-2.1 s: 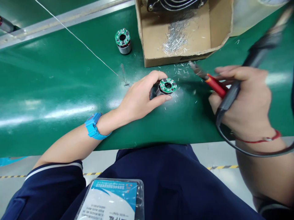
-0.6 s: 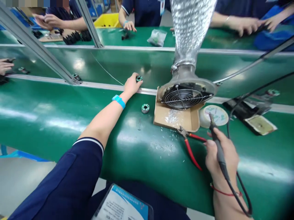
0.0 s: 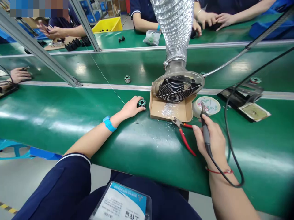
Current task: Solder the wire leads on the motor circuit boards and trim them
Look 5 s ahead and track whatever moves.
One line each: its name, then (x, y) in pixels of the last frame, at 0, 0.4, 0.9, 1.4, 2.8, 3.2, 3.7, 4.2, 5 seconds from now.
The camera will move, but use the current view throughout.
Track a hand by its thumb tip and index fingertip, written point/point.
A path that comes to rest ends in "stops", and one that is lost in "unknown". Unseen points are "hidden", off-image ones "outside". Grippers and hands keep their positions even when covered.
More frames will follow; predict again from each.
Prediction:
soldering iron: (206, 131) (217, 141) (189, 137) (181, 135) (170, 141) (164, 139) (184, 138) (178, 139) (182, 140)
motor with green circuit board: (142, 103) (143, 114) (161, 132) (160, 132) (156, 128) (153, 126) (160, 134) (159, 135) (160, 137)
left hand: (145, 108)/(145, 99) (146, 120)/(145, 109) (161, 143)/(167, 130) (161, 146)/(164, 133) (155, 131)/(157, 125) (156, 131)/(158, 123) (159, 144)/(165, 131) (161, 145)/(165, 134) (159, 146)/(166, 135)
right hand: (194, 127)/(201, 115) (203, 130)/(208, 121) (166, 130)/(168, 117) (163, 129)/(162, 119) (156, 134)/(160, 123) (155, 133)/(157, 124) (166, 132)/(166, 119) (164, 131)/(162, 122) (164, 132)/(165, 122)

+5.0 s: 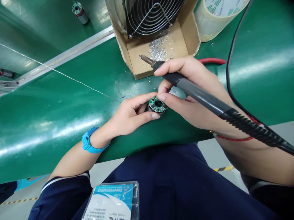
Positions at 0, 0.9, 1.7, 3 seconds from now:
soldering iron: (195, 93) (166, 96) (181, 90) (228, 99)
thin solder wire: (101, 94) (101, 94) (24, 18) (93, 79)
motor with green circuit board: (158, 105) (155, 91) stops
motor with green circuit board: (80, 12) (80, 12) (97, 59) (124, 70)
left hand: (161, 117)/(164, 96) (96, 59)/(92, 45) (105, 72)/(88, 53) (139, 94)/(143, 96)
right hand: (161, 95)/(155, 78) (156, 97)/(151, 82) (165, 91)/(162, 72) (193, 97)/(193, 87)

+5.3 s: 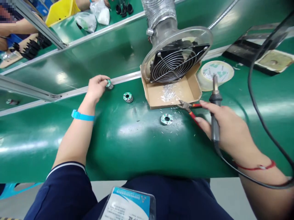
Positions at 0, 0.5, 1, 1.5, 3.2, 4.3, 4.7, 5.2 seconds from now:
soldering iron: (215, 119) (209, 113) (215, 128) (218, 138) (235, 104) (203, 135) (200, 133) (191, 131)
red-handled cutting pliers: (191, 109) (192, 109) (196, 125) (198, 132) (198, 108) stops
thin solder wire: hidden (124, 102) (124, 102) (124, 102) (124, 102) (119, 120) (124, 122) (124, 119)
motor with green circuit board: (167, 119) (167, 119) (170, 122) (175, 126) (99, 72) stops
motor with green circuit board: hidden (135, 100) (135, 101) (135, 101) (135, 101) (167, 138) (169, 140) (167, 136)
right hand: (194, 120)/(198, 105) (192, 119)/(198, 104) (204, 135)/(198, 121) (202, 137)/(200, 126) (213, 101)/(223, 89) (174, 134)/(172, 111) (169, 132)/(167, 113) (171, 131)/(168, 116)

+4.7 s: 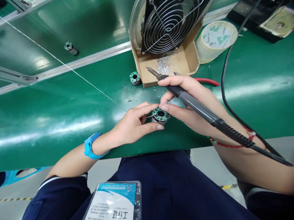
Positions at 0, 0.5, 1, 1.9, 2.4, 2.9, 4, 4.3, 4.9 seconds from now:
soldering iron: (193, 103) (183, 102) (170, 105) (204, 108) (214, 96) (223, 86) (211, 71) (215, 81) (223, 82)
red-handled cutting pliers: (198, 81) (198, 81) (198, 81) (198, 81) (198, 81) (198, 81) (186, 77) (184, 80) (184, 80)
thin solder wire: (109, 98) (110, 94) (102, 88) (115, 87) (116, 93) (72, 68) stops
motor with green circuit board: (160, 116) (158, 113) (157, 100) (158, 101) (156, 101) (155, 102) (132, 81) (102, 37) (73, 51)
left hand: (165, 128)/(166, 110) (164, 123)/(162, 106) (139, 105)/(144, 99) (147, 105)/(154, 103) (153, 106)/(158, 97) (155, 109)/(161, 97) (149, 92)/(142, 78) (112, 46)/(108, 41) (135, 88)/(138, 69)
right hand: (160, 107)/(158, 85) (162, 106)/(159, 88) (160, 106)/(152, 89) (192, 103)/(188, 99) unknown

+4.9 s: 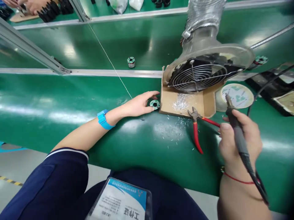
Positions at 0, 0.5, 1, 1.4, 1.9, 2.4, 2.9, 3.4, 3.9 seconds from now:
soldering iron: (235, 136) (241, 139) (225, 167) (207, 149) (199, 149) (201, 149) (187, 144) (177, 137) (226, 157)
thin solder wire: (122, 81) (122, 81) (122, 81) (122, 81) (122, 81) (122, 81) (122, 81) (122, 81) (117, 100)
motor with green circuit board: (155, 105) (145, 106) (163, 134) (172, 145) (170, 145) (166, 136) (169, 129) (168, 126) (172, 126)
motor with green circuit board: hidden (161, 75) (161, 75) (161, 75) (161, 75) (161, 75) (161, 75) (127, 64) (146, 106)
left hand: (152, 110)/(160, 95) (146, 113)/(151, 99) (160, 142)/(166, 129) (167, 152)/(177, 139) (167, 154)/(176, 144) (165, 145)/(168, 132) (160, 126)/(162, 111) (132, 71)/(129, 63) (139, 114)/(140, 102)

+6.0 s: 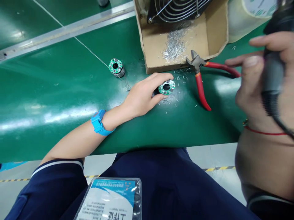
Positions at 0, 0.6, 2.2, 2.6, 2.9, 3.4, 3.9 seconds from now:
soldering iron: hidden (222, 87) (244, 60) (245, 101) (227, 127) (217, 139) (221, 155)
red-handled cutting pliers: (201, 67) (193, 96) (200, 68) stops
motor with green circuit board: (166, 87) (165, 90) outside stops
motor with green circuit board: (103, 2) (103, 2) (80, 51) (124, 100) (162, 130) (166, 142) (173, 150)
left hand: (162, 97)/(173, 81) (169, 100)/(169, 84) (85, 51)/(76, 38) (129, 110)/(128, 94) (170, 145)/(167, 118) (175, 162)/(171, 132) (182, 167)/(181, 137)

